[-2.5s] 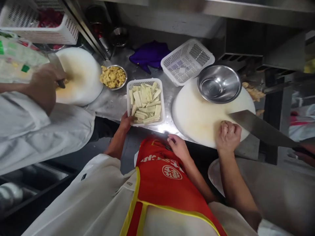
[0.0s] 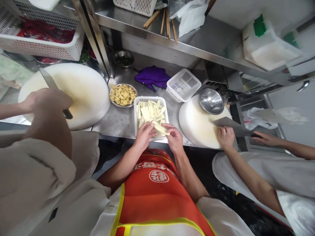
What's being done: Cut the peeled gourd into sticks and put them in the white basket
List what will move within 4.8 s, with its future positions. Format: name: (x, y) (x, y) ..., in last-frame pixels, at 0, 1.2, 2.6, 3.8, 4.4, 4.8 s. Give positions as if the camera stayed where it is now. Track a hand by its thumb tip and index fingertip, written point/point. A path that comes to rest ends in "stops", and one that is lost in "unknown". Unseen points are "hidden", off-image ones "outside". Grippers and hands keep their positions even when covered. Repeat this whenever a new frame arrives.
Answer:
wide pale gourd slice: (160, 128) (148, 136) (196, 122) hidden hidden hidden
left hand: (156, 124)/(154, 124) (147, 131)/(144, 128) (132, 139)/(132, 139) unknown
right hand: (165, 133)/(167, 134) (150, 137)/(151, 139) (203, 124)/(196, 120) (212, 131)/(209, 130) stops

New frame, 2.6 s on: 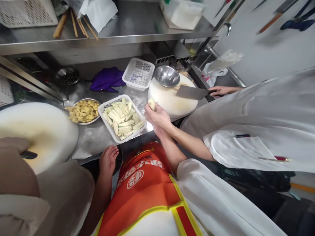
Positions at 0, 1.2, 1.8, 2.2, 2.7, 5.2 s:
right hand: (157, 102)/(152, 102) (177, 102)/(174, 103) (177, 103)/(177, 104) (177, 102)/(176, 104) (169, 104)/(172, 104) (173, 96)/(166, 99)

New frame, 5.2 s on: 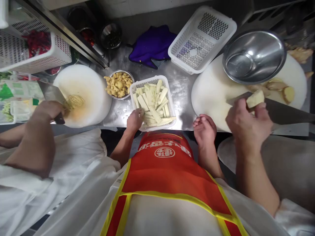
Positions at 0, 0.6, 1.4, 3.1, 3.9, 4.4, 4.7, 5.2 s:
pale gourd stick: hidden (154, 113) (168, 110) (168, 107) hidden hidden hidden hidden
pale gourd stick: hidden hidden hidden hidden hidden (151, 129) (155, 129) (156, 124)
left hand: (143, 116)/(142, 111) (142, 115)/(141, 112) (137, 117)/(137, 118) (150, 126)/(152, 123) (155, 122)/(149, 128) (143, 130)/(138, 132) (148, 127)/(144, 132) (160, 97)/(157, 87)
right hand: (241, 105)/(224, 103) (232, 114)/(227, 108) (179, 115)/(181, 111) (165, 110)/(165, 106) (170, 112)/(161, 112) unknown

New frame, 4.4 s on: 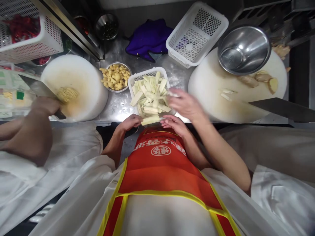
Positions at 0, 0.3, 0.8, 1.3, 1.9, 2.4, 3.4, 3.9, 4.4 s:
pale gourd stick: hidden hidden hidden hidden (144, 81) (139, 82) (131, 89) (125, 84) hidden
left hand: (143, 121)/(137, 124) (147, 119)/(144, 123) (158, 88)/(155, 79) (153, 89)/(154, 84) (142, 82)/(138, 79) (140, 83)/(138, 81) (139, 89)/(133, 85) (131, 86)/(131, 87) (141, 94)/(139, 91)

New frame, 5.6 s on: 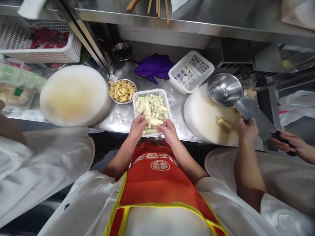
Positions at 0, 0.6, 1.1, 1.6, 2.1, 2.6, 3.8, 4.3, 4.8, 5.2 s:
white basket of gourd sticks: (152, 112) (152, 112) (152, 112) (152, 112) (152, 112) (154, 113) (118, 177) (92, 193) (50, 217) (25, 224)
pale gourd stick: (154, 121) (152, 123) (155, 132) hidden hidden hidden hidden hidden hidden hidden
left hand: (150, 118)/(147, 117) (150, 121)/(148, 120) (156, 127)/(154, 124) (147, 102)/(146, 103) (139, 113)/(138, 108) (138, 111)/(139, 111) (109, 194)/(113, 181) (92, 211)/(95, 202) (52, 230)/(50, 218) outside/(26, 231)
right hand: (157, 124)/(161, 123) (155, 127)/(155, 125) (156, 129)/(156, 130) (165, 127)/(165, 128) (173, 126)/(174, 124) (166, 131)/(164, 127) unknown

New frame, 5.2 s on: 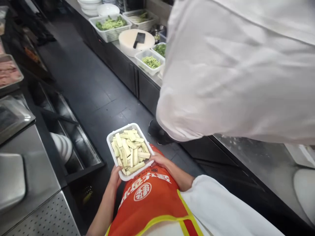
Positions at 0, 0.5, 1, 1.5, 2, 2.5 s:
white basket of gourd sticks: (130, 151) (98, 109) (91, 64) (96, 52) (117, 72) (136, 86)
stainless steel fridge door: (150, 97) (150, 97) (150, 97) (148, 93) (148, 105) (140, 111)
left hand: (125, 166)/(124, 156) (96, 120)/(94, 119) (84, 71)/(85, 73) (87, 45)/(91, 48) (111, 63)/(115, 67) (131, 77)/(133, 81)
right hand: (150, 161)/(146, 156) (129, 98)/(129, 100) unknown

